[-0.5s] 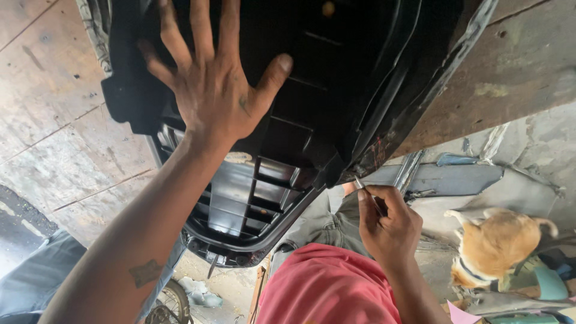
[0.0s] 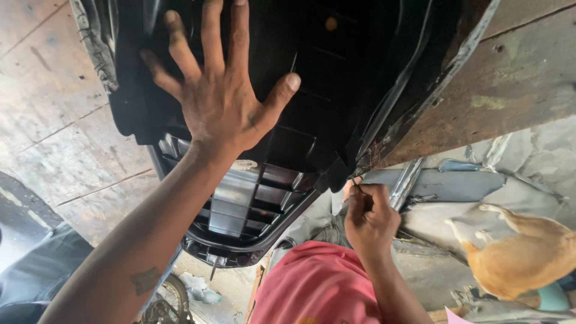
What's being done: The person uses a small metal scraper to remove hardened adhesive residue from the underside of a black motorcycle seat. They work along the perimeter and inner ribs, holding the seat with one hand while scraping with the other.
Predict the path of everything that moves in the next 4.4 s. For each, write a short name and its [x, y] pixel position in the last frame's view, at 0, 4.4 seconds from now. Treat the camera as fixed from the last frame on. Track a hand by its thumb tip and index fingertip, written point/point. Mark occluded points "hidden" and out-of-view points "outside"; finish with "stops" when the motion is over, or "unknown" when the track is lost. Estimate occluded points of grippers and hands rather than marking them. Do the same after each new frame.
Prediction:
black motorcycle seat: [292, 90] [280, 122]
small metal scraper: [361, 192] [345, 206]
left hand: [293, 82]/[236, 9] [280, 69]/[250, 84]
right hand: [354, 191]/[361, 193] [340, 205]/[343, 200]

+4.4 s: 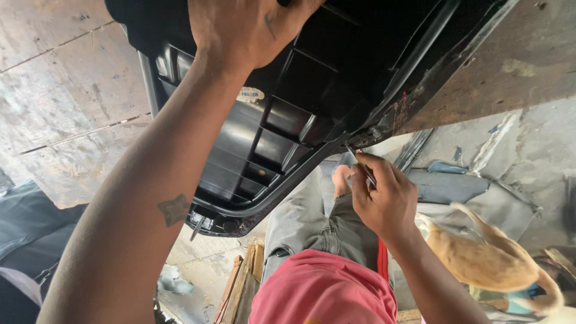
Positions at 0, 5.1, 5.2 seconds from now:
black motorcycle seat: [306, 63] [295, 92] [286, 88]
small metal scraper: [363, 166] [339, 173] [333, 168]
left hand: outside/[278, 15] [263, 79]/[235, 39] [261, 118]/[234, 60]
right hand: [357, 165]/[362, 159] [332, 170]/[340, 168] [334, 167]/[335, 164]

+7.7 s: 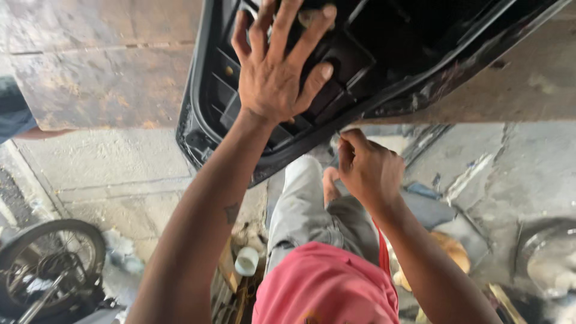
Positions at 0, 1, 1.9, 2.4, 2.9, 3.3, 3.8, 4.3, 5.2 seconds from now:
black motorcycle seat: [364, 40] [358, 50] [356, 41] [369, 56] [354, 49] stops
small metal scraper: [340, 140] [335, 141] [331, 145] [332, 149] [334, 153] [328, 151] [324, 150] [322, 158] [308, 158]
left hand: [334, 64]/[329, 12] [326, 65]/[321, 15] [329, 65]/[328, 15] [347, 92]/[353, 49] [329, 71]/[329, 26] [327, 76]/[333, 32] [330, 70]/[333, 28] [330, 75]/[333, 33] [325, 71]/[332, 28]
right hand: [346, 140]/[349, 137] [334, 144]/[338, 135] [333, 148]/[335, 143] [338, 163]/[339, 162] [332, 153]/[334, 149] [326, 152]/[330, 147] [326, 154]/[329, 149] [320, 157]/[323, 153] [308, 157]/[310, 152]

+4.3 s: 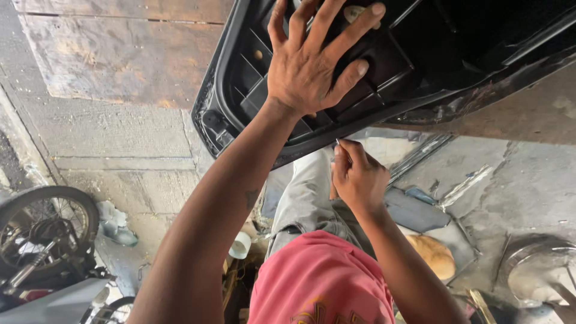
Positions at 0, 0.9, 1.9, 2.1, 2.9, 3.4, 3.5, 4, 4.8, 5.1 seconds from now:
black motorcycle seat: [396, 40] [394, 36] [403, 44] [401, 49] [424, 55] [423, 43] [426, 41] [424, 40] [436, 41] [442, 36]
small metal scraper: [342, 148] [328, 147] [327, 152] [327, 156] [328, 179] [328, 162] [324, 163] [310, 162] [309, 162] [314, 166]
left hand: [368, 60]/[379, 13] [362, 54]/[378, 7] [370, 62]/[382, 20] [374, 63]/[384, 14] [398, 77]/[425, 32] [386, 60]/[408, 16] [391, 63]/[413, 20] [390, 53]/[410, 6] [398, 64]/[423, 20] [404, 60]/[432, 14]
right hand: [339, 148]/[344, 143] [328, 146]/[331, 141] [325, 149]/[328, 144] [326, 157]/[329, 152] [325, 157]/[328, 154] [326, 158]/[329, 159] [320, 155]/[323, 155] [308, 166]/[316, 163] [309, 161]/[314, 164] [314, 162]/[318, 163]

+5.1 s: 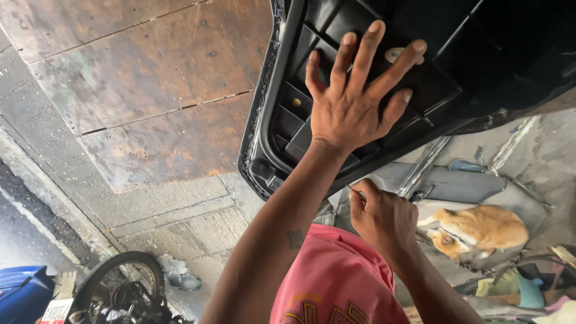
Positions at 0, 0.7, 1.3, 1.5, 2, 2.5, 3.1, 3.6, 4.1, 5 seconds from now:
black motorcycle seat: [436, 59] [417, 56] [442, 63] [453, 68] [461, 63] [480, 36] [484, 10] [472, 7] [494, 10] outside
small metal scraper: [354, 191] [340, 184] [334, 182] [350, 195] [469, 242] [484, 220] [419, 148] [408, 143] [399, 151] [407, 135]
left hand: [408, 85]/[422, 45] [391, 74]/[399, 34] [403, 90]/[418, 54] [409, 91]/[423, 51] [276, 100]/[243, 52] [335, 127]/[290, 117] [343, 59]/[311, 36] [345, 48]/[324, 35] [361, 50]/[330, 31] [358, 38]/[333, 17]
right hand: [353, 187]/[356, 187] [341, 186]/[346, 187] [330, 184]/[336, 179] [347, 200]/[351, 194] [462, 242]/[466, 240] [474, 223]/[482, 210] [420, 153]/[421, 142] [410, 148]/[411, 141] [398, 148]/[399, 141] [403, 135]/[406, 130]

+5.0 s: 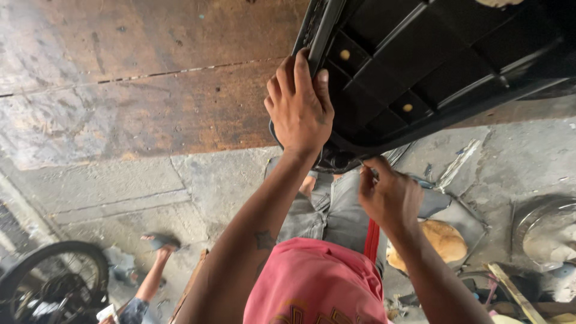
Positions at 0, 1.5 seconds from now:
black motorcycle seat: [445, 50] [438, 75]
small metal scraper: [367, 167] [356, 177]
left hand: [322, 73]/[301, 50] [310, 80]/[289, 61]
right hand: [364, 166]/[366, 162] [353, 175]/[357, 168]

